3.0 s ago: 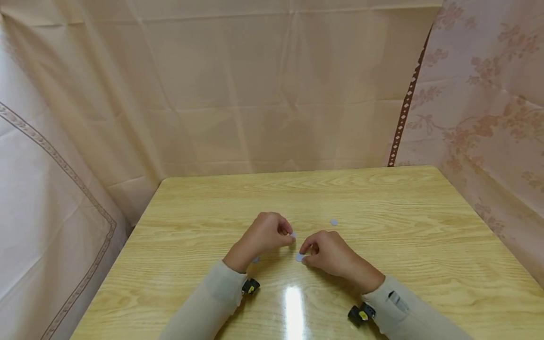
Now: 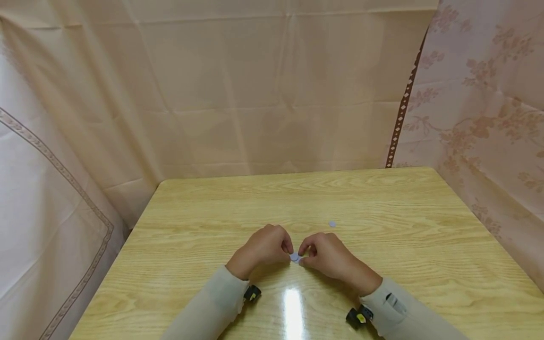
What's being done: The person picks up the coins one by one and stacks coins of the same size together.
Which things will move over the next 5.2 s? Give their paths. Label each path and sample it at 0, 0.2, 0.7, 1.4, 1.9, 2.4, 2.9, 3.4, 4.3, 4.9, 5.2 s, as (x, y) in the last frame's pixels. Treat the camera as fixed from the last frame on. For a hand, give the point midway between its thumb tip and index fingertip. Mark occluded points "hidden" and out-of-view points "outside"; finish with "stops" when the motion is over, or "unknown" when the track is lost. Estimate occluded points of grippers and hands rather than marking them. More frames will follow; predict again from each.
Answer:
right hand: (300, 260) (300, 260) (302, 258) (301, 258) (296, 255) (294, 254) (301, 248) (315, 243) (340, 248) stops

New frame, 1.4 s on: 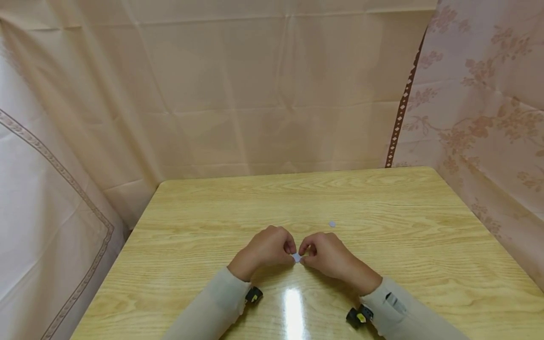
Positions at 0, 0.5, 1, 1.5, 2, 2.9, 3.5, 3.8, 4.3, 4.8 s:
right hand: (301, 258) (296, 255) (294, 254) (301, 249) (315, 243) (340, 248) (341, 250) (342, 250) (340, 250) (336, 252)

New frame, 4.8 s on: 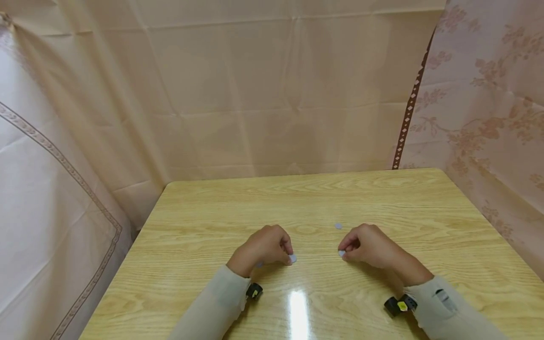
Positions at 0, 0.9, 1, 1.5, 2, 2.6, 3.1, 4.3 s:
left hand: (291, 261) (292, 260) (292, 260) (292, 260) (291, 260) (294, 256) (313, 236) (345, 228)

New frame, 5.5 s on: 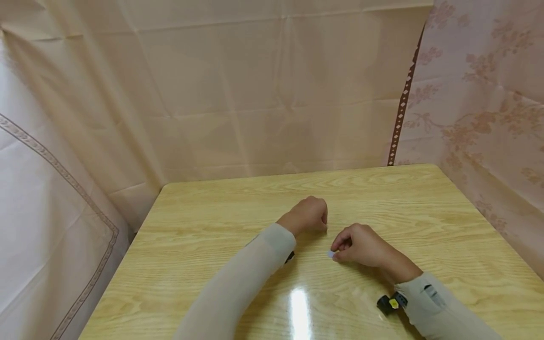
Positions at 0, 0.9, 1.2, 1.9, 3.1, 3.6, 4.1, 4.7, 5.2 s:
small silver coin: hidden (319, 224) (322, 228) (325, 238) (330, 251) stops
left hand: (324, 227) (319, 225) (321, 229) (324, 241) (328, 253) stops

